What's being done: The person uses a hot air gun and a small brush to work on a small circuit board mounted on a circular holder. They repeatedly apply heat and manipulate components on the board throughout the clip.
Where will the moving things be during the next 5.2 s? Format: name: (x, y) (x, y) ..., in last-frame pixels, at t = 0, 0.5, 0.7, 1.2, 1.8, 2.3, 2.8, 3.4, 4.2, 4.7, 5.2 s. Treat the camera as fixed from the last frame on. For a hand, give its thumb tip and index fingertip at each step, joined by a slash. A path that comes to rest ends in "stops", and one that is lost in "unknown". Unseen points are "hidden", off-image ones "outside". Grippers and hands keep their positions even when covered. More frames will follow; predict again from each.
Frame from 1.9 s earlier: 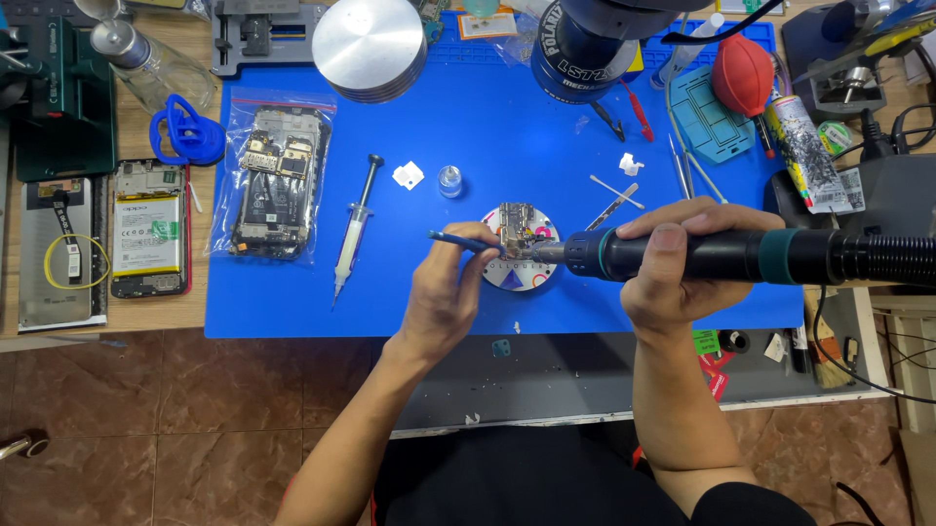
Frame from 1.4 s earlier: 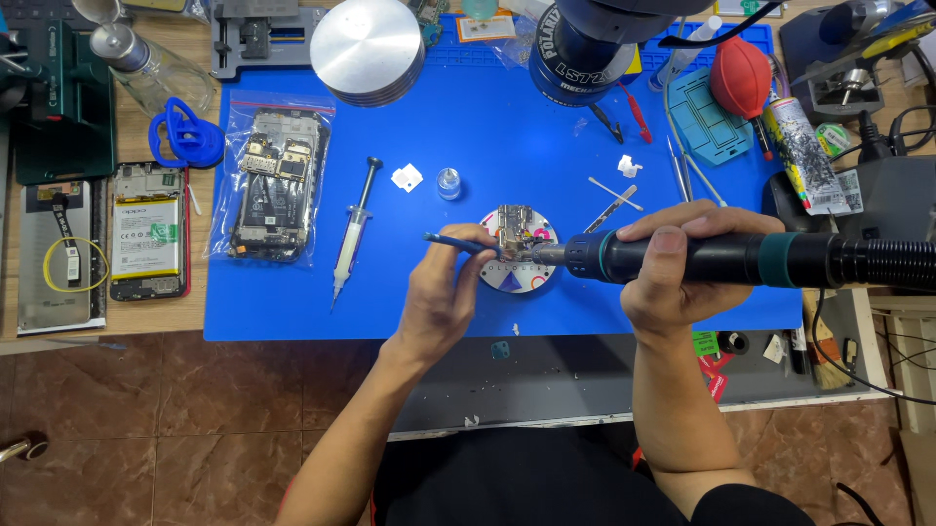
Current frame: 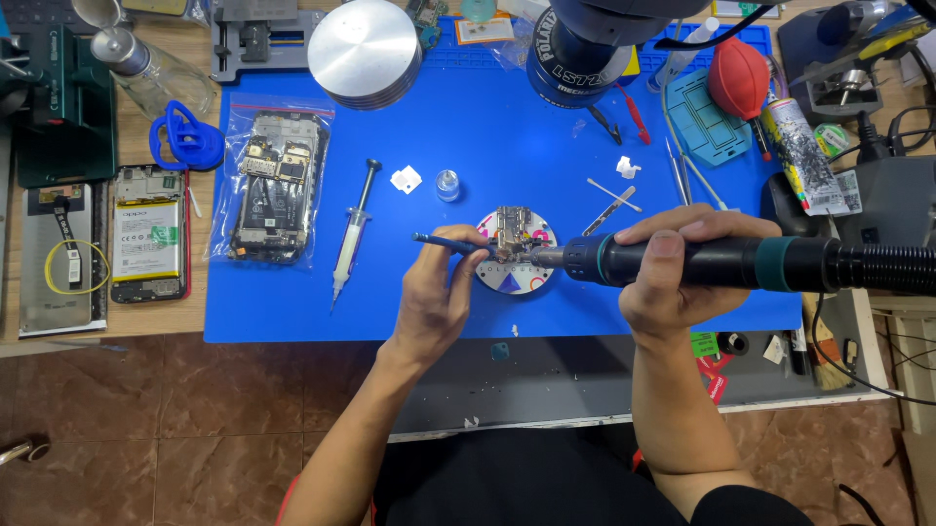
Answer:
black and teal hot air gun: (714, 262) (710, 260) (710, 257) (708, 257) (706, 256) (719, 258) (713, 260) (729, 272) (731, 276) (714, 258) (714, 257)
right hand: (668, 227)/(700, 226) (663, 225)/(695, 223) (664, 223)/(694, 222) (661, 223)/(695, 222) (659, 220)/(692, 221) (676, 223)/(706, 223) (666, 225)/(696, 225) (690, 243)/(714, 238) (691, 246)/(716, 245) (669, 225)/(700, 223) (670, 221)/(701, 222)

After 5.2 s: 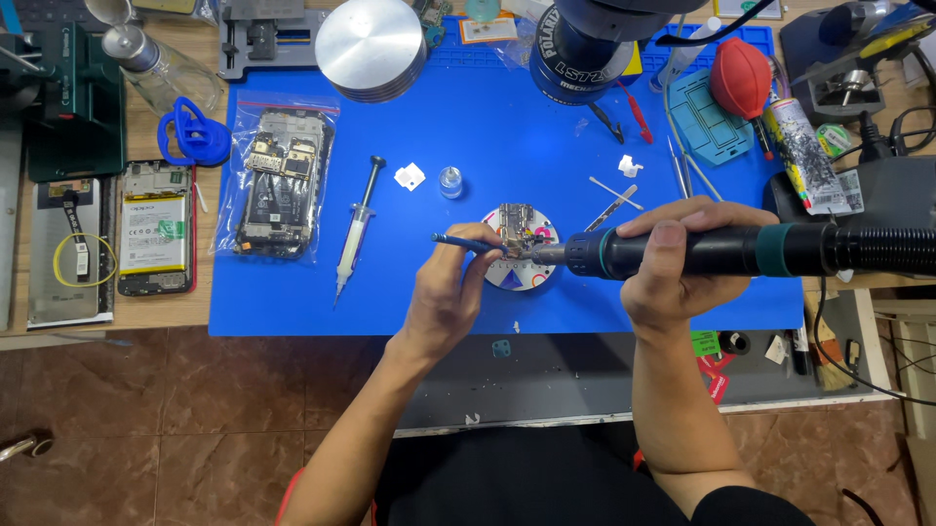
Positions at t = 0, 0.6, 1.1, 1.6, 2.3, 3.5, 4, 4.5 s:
black and teal hot air gun: (714, 251) (715, 251) (711, 251) (713, 252) (722, 255) (724, 278) (725, 268) (714, 253)
thin blue-handled tool: (471, 244) (462, 241) (470, 242) (456, 241) (461, 240) stops
right hand: (671, 216)/(701, 217) (670, 219)/(701, 218) (664, 218)/(697, 218) (666, 218)/(699, 219) (679, 220)/(707, 221) (676, 250)/(704, 245) (681, 235)/(709, 234) (666, 219)/(698, 219)

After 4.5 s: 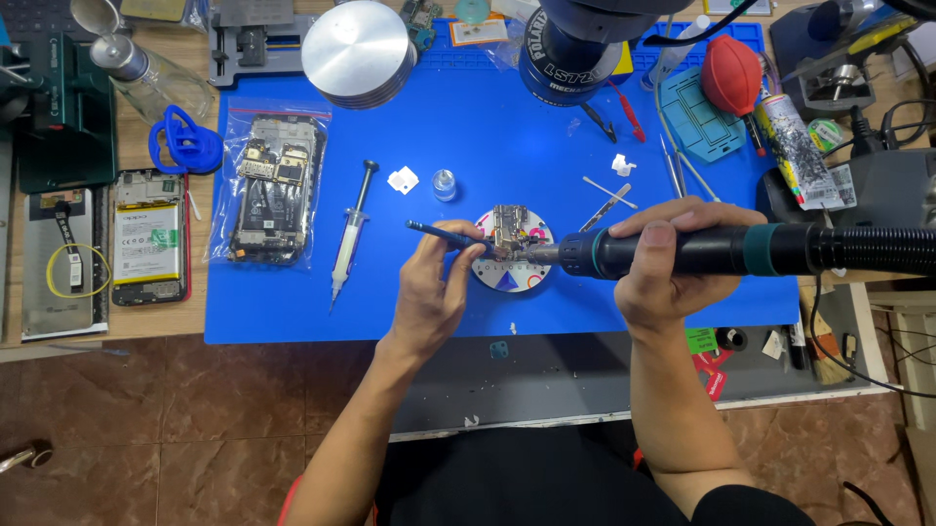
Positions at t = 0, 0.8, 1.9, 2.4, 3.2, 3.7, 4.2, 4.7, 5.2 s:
black and teal hot air gun: (706, 251) (702, 248) (714, 252) (709, 252) (749, 267) (832, 312) (858, 330) (865, 344) (850, 335)
thin blue-handled tool: (453, 237) (443, 239) (451, 236) (471, 239) (463, 233) (486, 270) (489, 289) (504, 251) (489, 269)
round white holder with circuit board: (512, 250) (512, 250) (512, 250) (512, 250) (512, 250) (515, 254) (529, 270) (528, 268) (520, 267)
left hand: (474, 247)/(478, 236) (467, 245)/(473, 235) (473, 245)/(477, 237) (490, 249)/(494, 238) (459, 253)/(464, 284) (508, 298)/(490, 273) (537, 327)/(480, 293) (497, 311)/(503, 259) (526, 309)/(491, 271)
right hand: (659, 218)/(691, 218) (653, 217)/(679, 227) (668, 218)/(698, 218) (661, 218)/(692, 219) (721, 231)/(743, 235) (810, 271)/(831, 274) (839, 290)/(856, 293) (848, 304)/(862, 306) (824, 297)/(842, 302)

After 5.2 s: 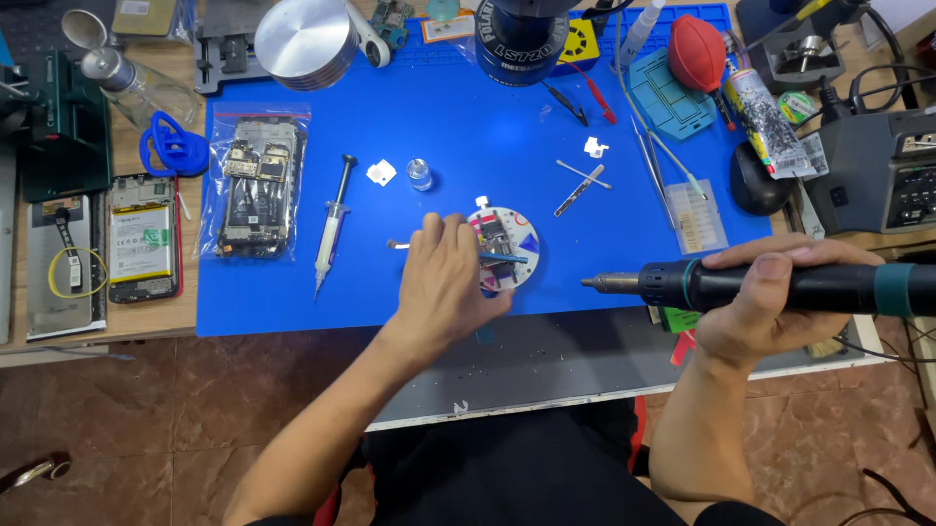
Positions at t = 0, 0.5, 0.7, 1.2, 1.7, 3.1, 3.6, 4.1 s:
black and teal hot air gun: (800, 286) (811, 296) (798, 286) (766, 262) (734, 241) (655, 205) (647, 207) (640, 208)
thin blue-handled tool: (468, 254) (478, 247) (475, 246) (473, 258) (455, 261) (408, 239) (400, 239) (409, 240)
round white holder with circuit board: (497, 250) (494, 253) (498, 249) (488, 254) (475, 258) (466, 255) stops
left hand: (506, 293)/(468, 255) (471, 291)/(489, 240) (508, 290)/(478, 243) (513, 288)/(476, 253) (483, 305)/(454, 252) (434, 243)/(427, 235) (423, 242)/(417, 235) (433, 243)/(428, 234)
right hand: (773, 250)/(793, 256) (787, 257)/(809, 262) (773, 248)/(792, 255) (737, 228)/(763, 233) (705, 206)/(733, 211) (611, 178)/(639, 173) (602, 180)/(630, 178) (594, 181)/(622, 180)

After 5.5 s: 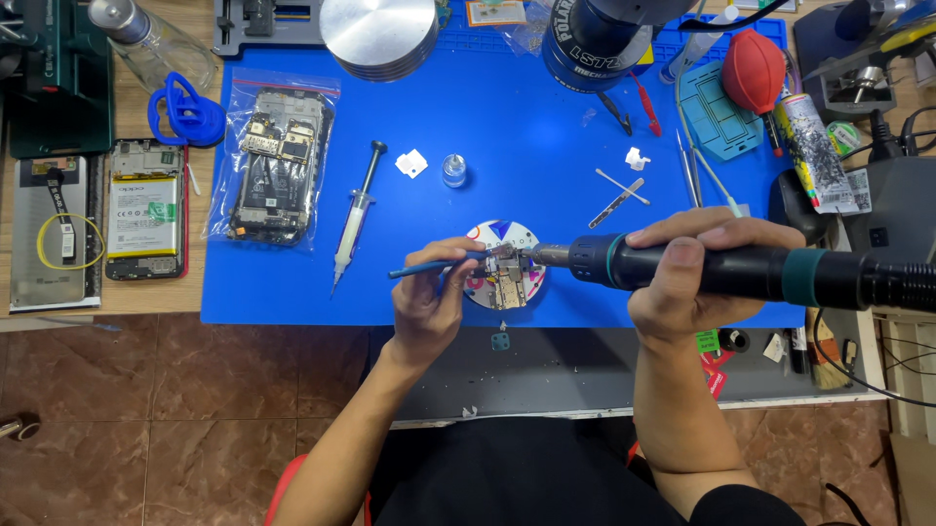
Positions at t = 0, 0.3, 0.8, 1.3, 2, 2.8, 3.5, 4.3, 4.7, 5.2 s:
black and teal hot air gun: (728, 272) (725, 277) (702, 302) (707, 311) (773, 301) (740, 319) (698, 329) (701, 331) (709, 333) (703, 328)
thin blue-handled tool: (436, 266) (444, 276) (441, 279) (451, 283) (444, 271) (449, 282) (444, 286) (437, 290) (442, 293) (450, 288)
left hand: (470, 267)/(458, 256) (480, 272)/(472, 261) (477, 278)/(466, 268) (486, 275)/(477, 264) (478, 272)/(470, 261) (481, 273)/(474, 265) (483, 277)/(472, 267) (476, 281)/(462, 275) (481, 283)/(470, 275) (487, 279)/(476, 267)
right hand: (689, 234)/(721, 235) (681, 238)/(716, 238) (660, 263)/(697, 266) (665, 273)/(698, 276) (759, 259)/(784, 266) (704, 277)/(739, 281) (656, 291)/(696, 294) (659, 294)/(699, 298) (669, 295)/(706, 299) (660, 290)/(699, 293)

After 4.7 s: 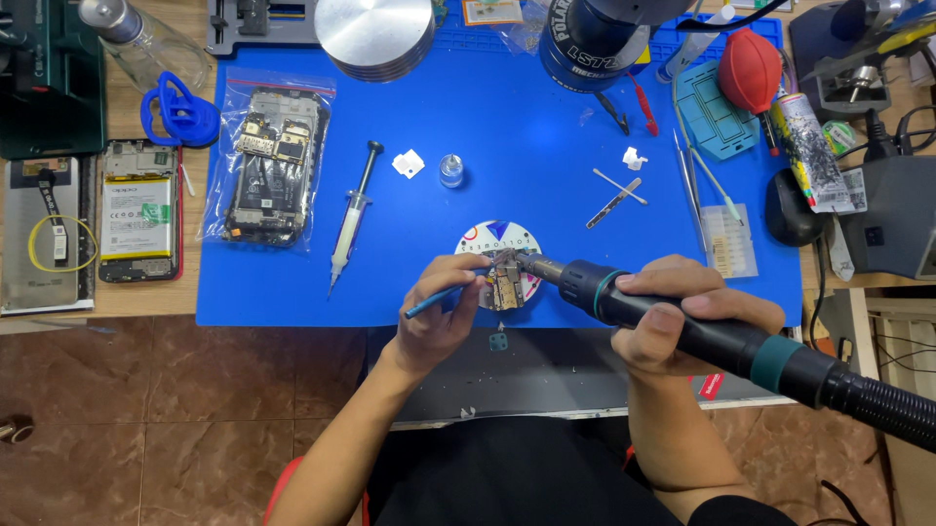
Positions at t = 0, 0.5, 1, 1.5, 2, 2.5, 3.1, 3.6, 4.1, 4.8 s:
black and teal hot air gun: (709, 336) (703, 331) (705, 333) (703, 330) (717, 339) (758, 337) (773, 335) (760, 338) (716, 324) (709, 313)
thin blue-handled tool: (442, 295) (450, 290) (441, 303) (451, 304) (440, 308) (422, 278) (442, 288) (433, 286) (442, 279) (440, 251)
left hand: (481, 285)/(470, 277) (487, 281)/(476, 269) (480, 289)/(468, 284) (490, 291)/(482, 281) (484, 294)/(471, 287) (456, 274)/(444, 263) (483, 280)/(473, 269) (472, 278)/(459, 269) (486, 279)/(471, 266) (469, 261)/(461, 233)
right hand: (670, 299)/(707, 302) (661, 293)/(699, 296) (664, 294)/(704, 301) (661, 291)/(700, 295) (678, 302)/(715, 305) (738, 295)/(772, 303) (752, 294)/(782, 301) (739, 295)/(773, 302) (672, 287)/(710, 291) (665, 273)/(702, 276)

